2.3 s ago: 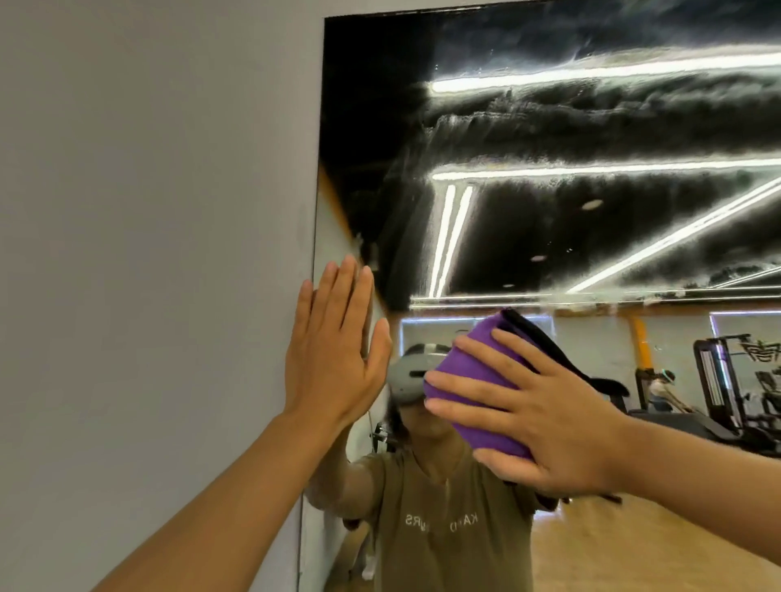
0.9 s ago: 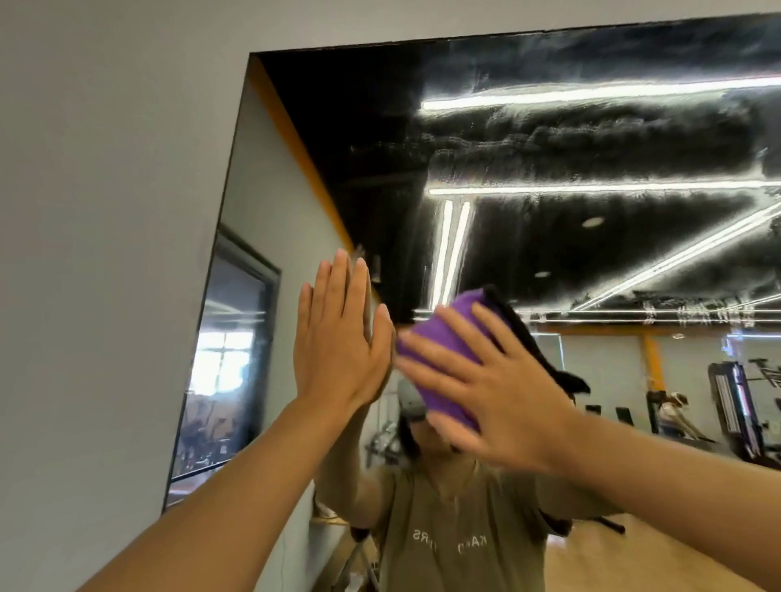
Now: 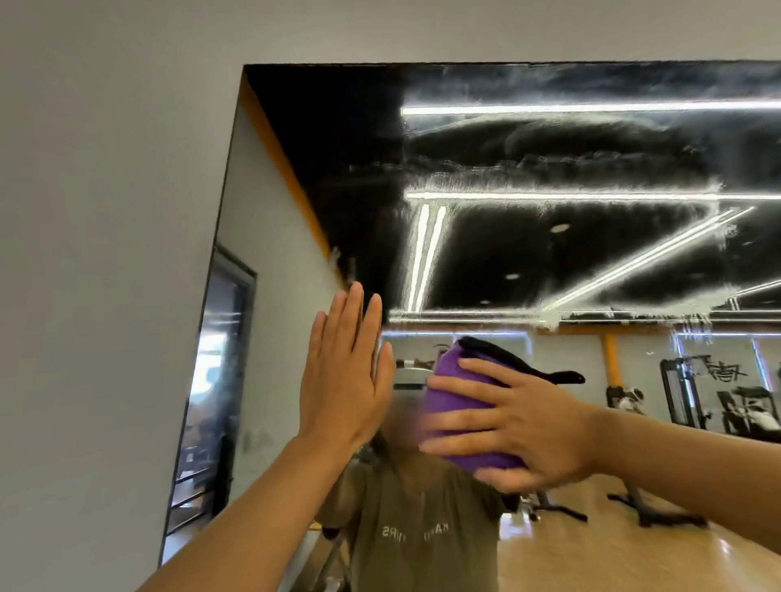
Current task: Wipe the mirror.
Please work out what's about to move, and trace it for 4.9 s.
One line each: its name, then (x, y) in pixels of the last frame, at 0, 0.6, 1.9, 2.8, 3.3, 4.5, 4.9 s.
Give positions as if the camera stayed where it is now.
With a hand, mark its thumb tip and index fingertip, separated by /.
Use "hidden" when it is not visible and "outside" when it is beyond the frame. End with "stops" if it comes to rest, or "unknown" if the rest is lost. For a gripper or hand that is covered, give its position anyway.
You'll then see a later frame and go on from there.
purple cloth with black edge: (482, 406) (544, 378) (620, 219) (677, 221) (716, 389) (756, 426) (725, 330)
left hand: (385, 341)/(372, 291) (428, 346)/(406, 291) (534, 325)/(495, 273) (593, 330)/(536, 275) (606, 330)/(538, 277) (622, 384)/(580, 328) (627, 394)/(586, 336)
right hand: (470, 463)/(418, 432) (497, 410)/(482, 349) (574, 230)/(566, 186) (633, 227)/(622, 181) (658, 415)/(642, 351) (698, 438)/(688, 372) (674, 335)/(667, 285)

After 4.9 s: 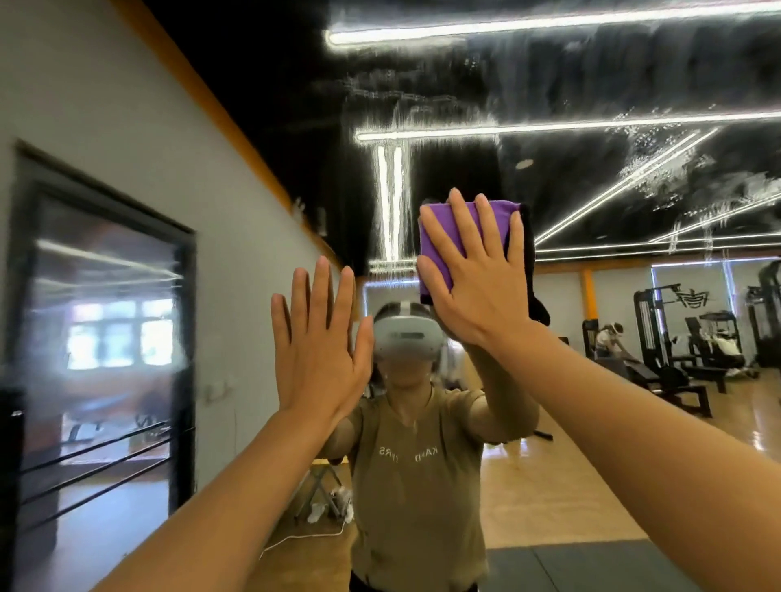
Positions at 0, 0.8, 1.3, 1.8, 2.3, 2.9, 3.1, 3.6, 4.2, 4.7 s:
purple cloth with black edge: (475, 251) (474, 321) (482, 422) (472, 326) (474, 459) (432, 444) (425, 335) (409, 427) (373, 429) (345, 465)
left hand: (368, 317)/(344, 266) (375, 362)/(350, 308) (373, 367)/(350, 308) (367, 375)/(348, 312) (338, 395)/(323, 334) (333, 396)/(319, 337) (333, 396)/(320, 337) (311, 395)/(299, 337) (264, 405)/(257, 350) (242, 410)/(240, 355)
right hand: (425, 260)/(432, 211) (426, 335)/(427, 283) (431, 436)/(434, 375) (419, 332)/(426, 279) (424, 475)/(424, 414) (382, 466)/(382, 404) (378, 356)/(375, 299) (366, 460)/(349, 402) (348, 473)/(316, 424) (303, 502)/(286, 444)

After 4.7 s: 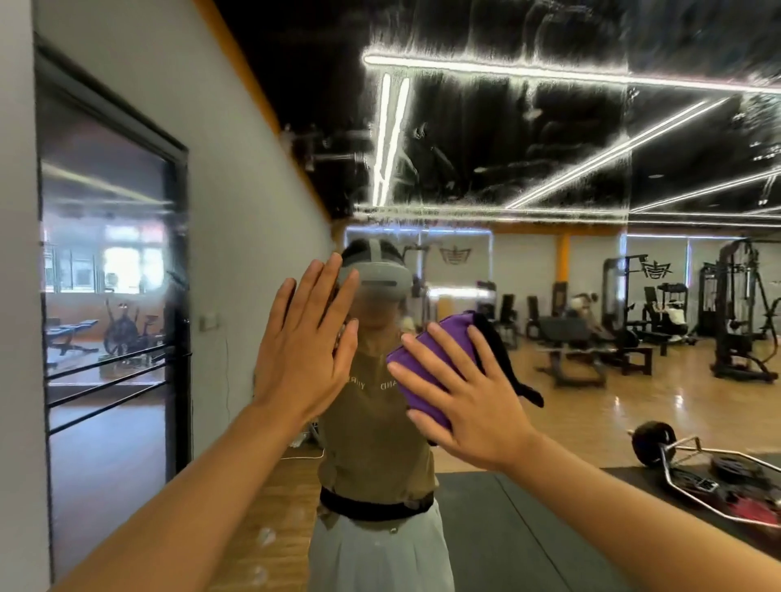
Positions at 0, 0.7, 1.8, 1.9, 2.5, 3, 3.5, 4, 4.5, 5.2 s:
purple cloth with black edge: (449, 373) (431, 366) (387, 261) (377, 330) (360, 259) (322, 256) (288, 380) (261, 309) (253, 189) (207, 221)
left hand: (352, 318)/(346, 266) (315, 323)/(309, 270) (281, 338)/(274, 281) (275, 340)/(266, 283) (260, 333)/(250, 274) (207, 335)/(200, 278) (163, 348)/(153, 287) (164, 351)/(159, 294) (160, 350)/(150, 293) (121, 359)/(102, 296)
right hand: (408, 403)/(392, 353) (387, 391)/(382, 336) (336, 268)/(349, 212) (328, 343)/(335, 286) (309, 278)/(314, 221) (270, 281)/(264, 223) (244, 411)/(229, 356) (214, 333)/(211, 273) (200, 201)/(204, 143) (158, 242)/(155, 180)

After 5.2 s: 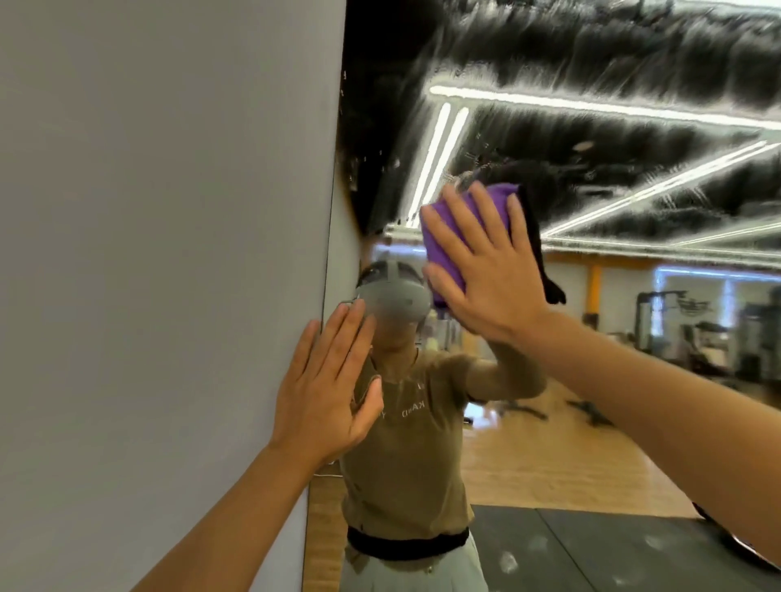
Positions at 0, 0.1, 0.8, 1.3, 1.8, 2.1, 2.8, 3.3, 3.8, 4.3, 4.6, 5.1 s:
purple cloth with black edge: (480, 244) (461, 311) (398, 330) (391, 220) (389, 338) (381, 384) (380, 446) (389, 423) (443, 319) (464, 443) (489, 393) (546, 415)
left hand: (376, 371)/(365, 309) (376, 369)/(354, 306) (337, 353)/(318, 294) (335, 352)/(318, 290) (324, 366)/(315, 303) (311, 350)/(313, 299) (310, 353)/(313, 301) (319, 356)/(312, 300) (323, 360)/(324, 310) (354, 389)/(347, 336) (373, 392)/(358, 337) (390, 399)/(367, 342)
right hand: (428, 261)/(429, 203) (412, 342)/(399, 285) (370, 359)/(341, 316) (351, 238)/(336, 192) (370, 370)/(336, 335) (349, 411)/(325, 364) (352, 478)/(319, 438) (354, 449)/(337, 397) (400, 324)/(402, 272) (414, 442)/(420, 389) (444, 391)/(457, 340) (497, 411)/(507, 358)

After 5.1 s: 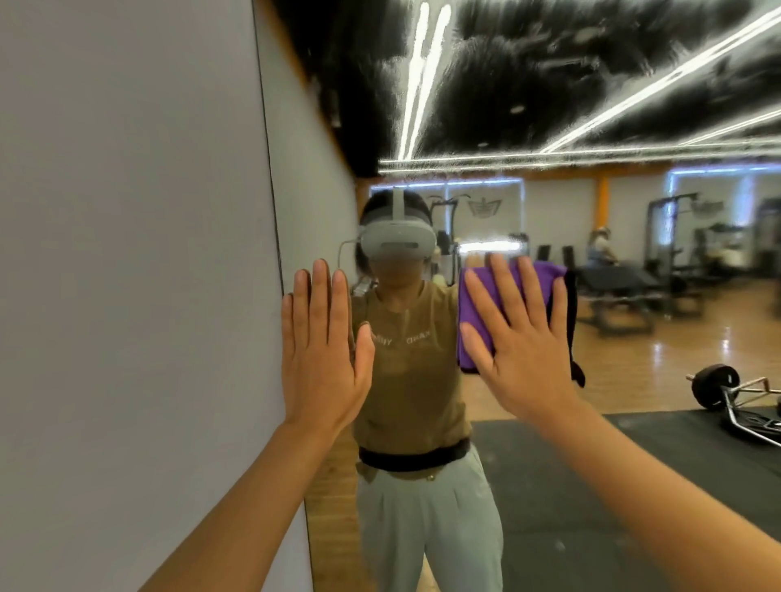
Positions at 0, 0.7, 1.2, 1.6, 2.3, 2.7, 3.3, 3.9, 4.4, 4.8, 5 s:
purple cloth with black edge: (515, 317) (549, 298) (577, 369) (609, 230) (670, 212) (685, 327) (731, 362) (771, 332) outside outside outside
left hand: (360, 320)/(328, 266) (401, 322)/(374, 270) (424, 318)/(387, 271) (496, 309)/(470, 255) (514, 304)/(473, 255) (567, 302)/(532, 248) (612, 306)/(584, 250) (617, 306)/(588, 251) stops
right hand: (468, 319)/(475, 267) (496, 302)/(503, 248) (526, 375)/(530, 325) (558, 232)/(573, 175) (618, 214)/(635, 156) (628, 330)/(638, 275) (675, 366)/(679, 314) (715, 330)/(725, 279) (762, 182)/outside (754, 295)/(768, 237) (769, 190)/outside

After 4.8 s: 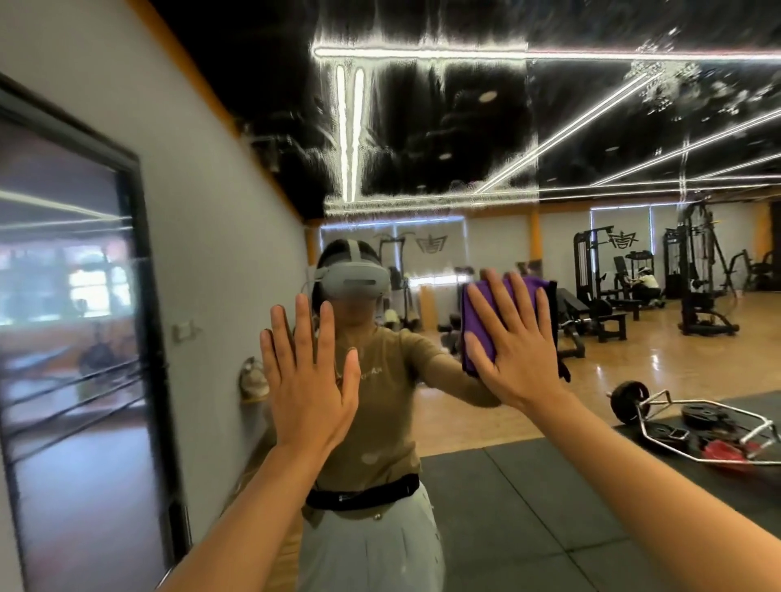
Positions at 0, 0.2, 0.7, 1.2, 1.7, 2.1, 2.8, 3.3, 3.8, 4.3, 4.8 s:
purple cloth with black edge: (509, 327) (503, 236) (517, 396) (517, 404) (508, 358) (519, 475) (486, 488) (451, 366) (432, 428) (414, 509) (390, 366)
left hand: (350, 349)/(319, 300) (351, 348)/(319, 299) (354, 354)/(324, 305) (355, 372)/(335, 321) (342, 419)/(321, 363) (343, 419)/(322, 364) (336, 425)/(316, 371) (331, 431)/(310, 379) (329, 433)/(310, 379) (312, 437)/(306, 381) (292, 443)/(283, 389)
right hand: (467, 329)/(473, 278) (463, 240)/(472, 190) (475, 401)/(479, 351) (475, 406)/(482, 358) (466, 361)/(476, 313) (476, 479)/(480, 430) (444, 498)/(444, 446) (411, 365)/(419, 320) (390, 435)/(392, 384) (375, 527)/(370, 473) (349, 368)/(361, 320)

